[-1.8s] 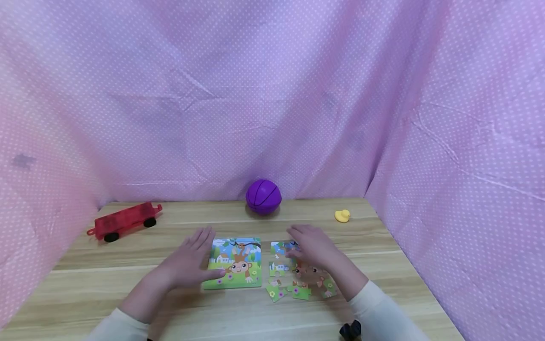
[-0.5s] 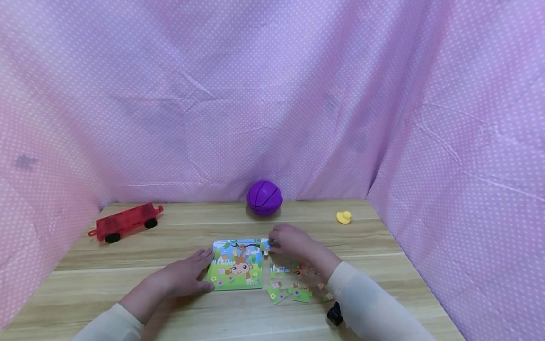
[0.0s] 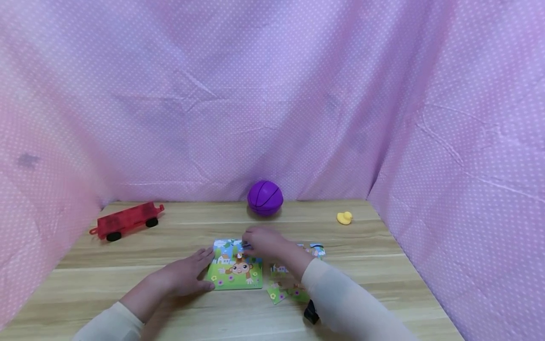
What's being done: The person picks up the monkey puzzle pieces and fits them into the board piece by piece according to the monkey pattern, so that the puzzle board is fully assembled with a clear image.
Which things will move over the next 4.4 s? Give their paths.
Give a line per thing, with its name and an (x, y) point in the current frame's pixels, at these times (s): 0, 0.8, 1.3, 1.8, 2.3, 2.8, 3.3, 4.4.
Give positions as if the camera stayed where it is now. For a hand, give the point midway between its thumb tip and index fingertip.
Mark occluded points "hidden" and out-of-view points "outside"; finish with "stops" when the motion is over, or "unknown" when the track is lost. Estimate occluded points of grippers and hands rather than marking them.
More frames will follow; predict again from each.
cloud and sky corner puzzle piece: (239, 248) (221, 246) stops
branch and monkey tail puzzle piece: (299, 247) (299, 247) (299, 247) (299, 247) (299, 247) (299, 247) (297, 248) (288, 245)
right hand: (241, 254) (224, 256) (221, 256) (221, 256) (237, 244) (276, 236) (299, 253) (290, 251)

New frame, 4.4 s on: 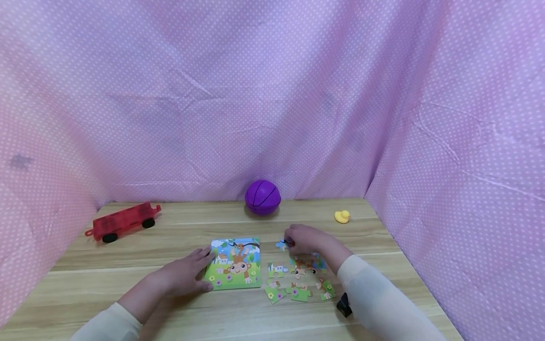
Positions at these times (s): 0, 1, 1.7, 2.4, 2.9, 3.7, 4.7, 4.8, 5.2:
branch and monkey tail puzzle piece: (285, 244) (243, 243) (234, 246) stops
right hand: (288, 251) (245, 247) (233, 252) (228, 258) (229, 255) (248, 237) (317, 251) stops

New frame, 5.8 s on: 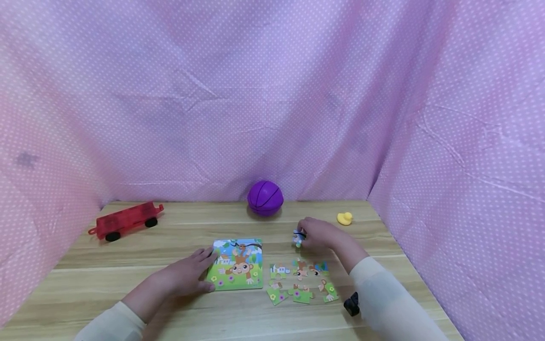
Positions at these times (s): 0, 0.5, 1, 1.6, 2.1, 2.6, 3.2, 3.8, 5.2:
branch and sky corner puzzle piece: (299, 238) (267, 243) (255, 246) stops
white house puzzle piece: (280, 270) (280, 270) (280, 270) (280, 270) (280, 270) (280, 270) (280, 270) (278, 268) (226, 261)
right hand: (299, 240) (267, 244) (253, 251) (250, 255) (249, 259) (249, 260) (262, 256) (280, 273) (233, 268)

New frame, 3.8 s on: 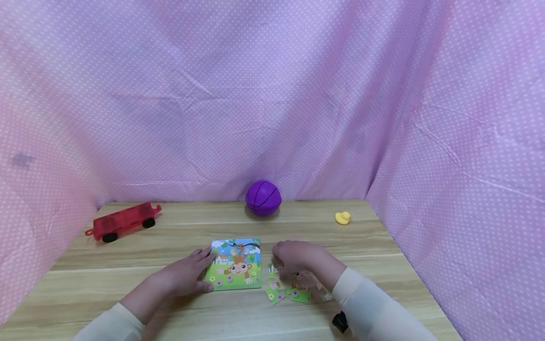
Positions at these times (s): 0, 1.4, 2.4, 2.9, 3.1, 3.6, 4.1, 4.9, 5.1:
white house puzzle piece: (276, 268) (224, 261) stops
monkey face center puzzle piece: (299, 275) (299, 275) (299, 275) (299, 275) (299, 275) (299, 275) (299, 275) (292, 262) (287, 260)
right hand: (278, 273) (231, 268) (222, 278) (223, 278) (222, 277) (225, 265) (269, 250) (290, 269) (284, 267)

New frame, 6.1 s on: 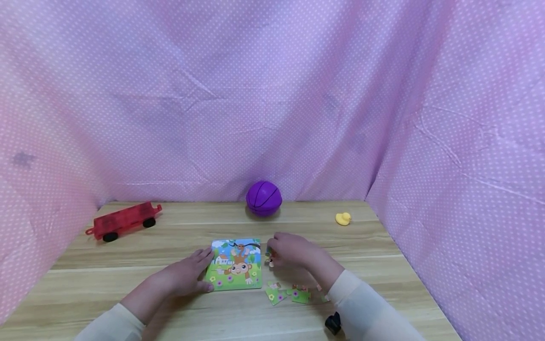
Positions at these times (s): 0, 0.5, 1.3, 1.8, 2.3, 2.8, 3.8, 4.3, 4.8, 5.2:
monkey face center puzzle piece: (272, 259) (241, 260) (237, 261) stops
monkey eye and tree puzzle piece: (318, 267) (318, 267) (318, 267) (318, 267) (318, 267) (318, 267) (317, 267) (311, 265) (299, 260) (279, 259)
right hand: (270, 261) (240, 266) (231, 272) (231, 273) (233, 273) (243, 265) (323, 272) (320, 268) (307, 267) (285, 264)

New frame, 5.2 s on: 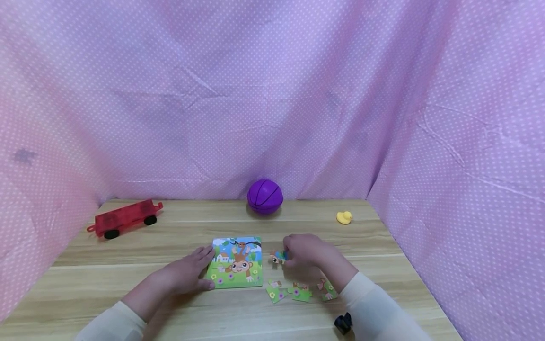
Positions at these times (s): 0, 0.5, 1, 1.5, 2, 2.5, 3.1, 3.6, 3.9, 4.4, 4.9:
monkey eye and tree puzzle piece: (279, 258) (252, 258) (253, 260) (253, 261) (253, 260) (253, 260) (253, 260) (253, 260) hidden hidden hidden
green flowered corner puzzle piece: (278, 292) (278, 292) (278, 292) (278, 292) (278, 292) (278, 292) (273, 290) (262, 282) (248, 274) (227, 272) (223, 273)
right hand: (286, 262) (260, 262) (248, 264) (244, 274) (250, 267) (270, 286) (275, 298) (265, 288) (249, 279) (231, 277) (228, 279)

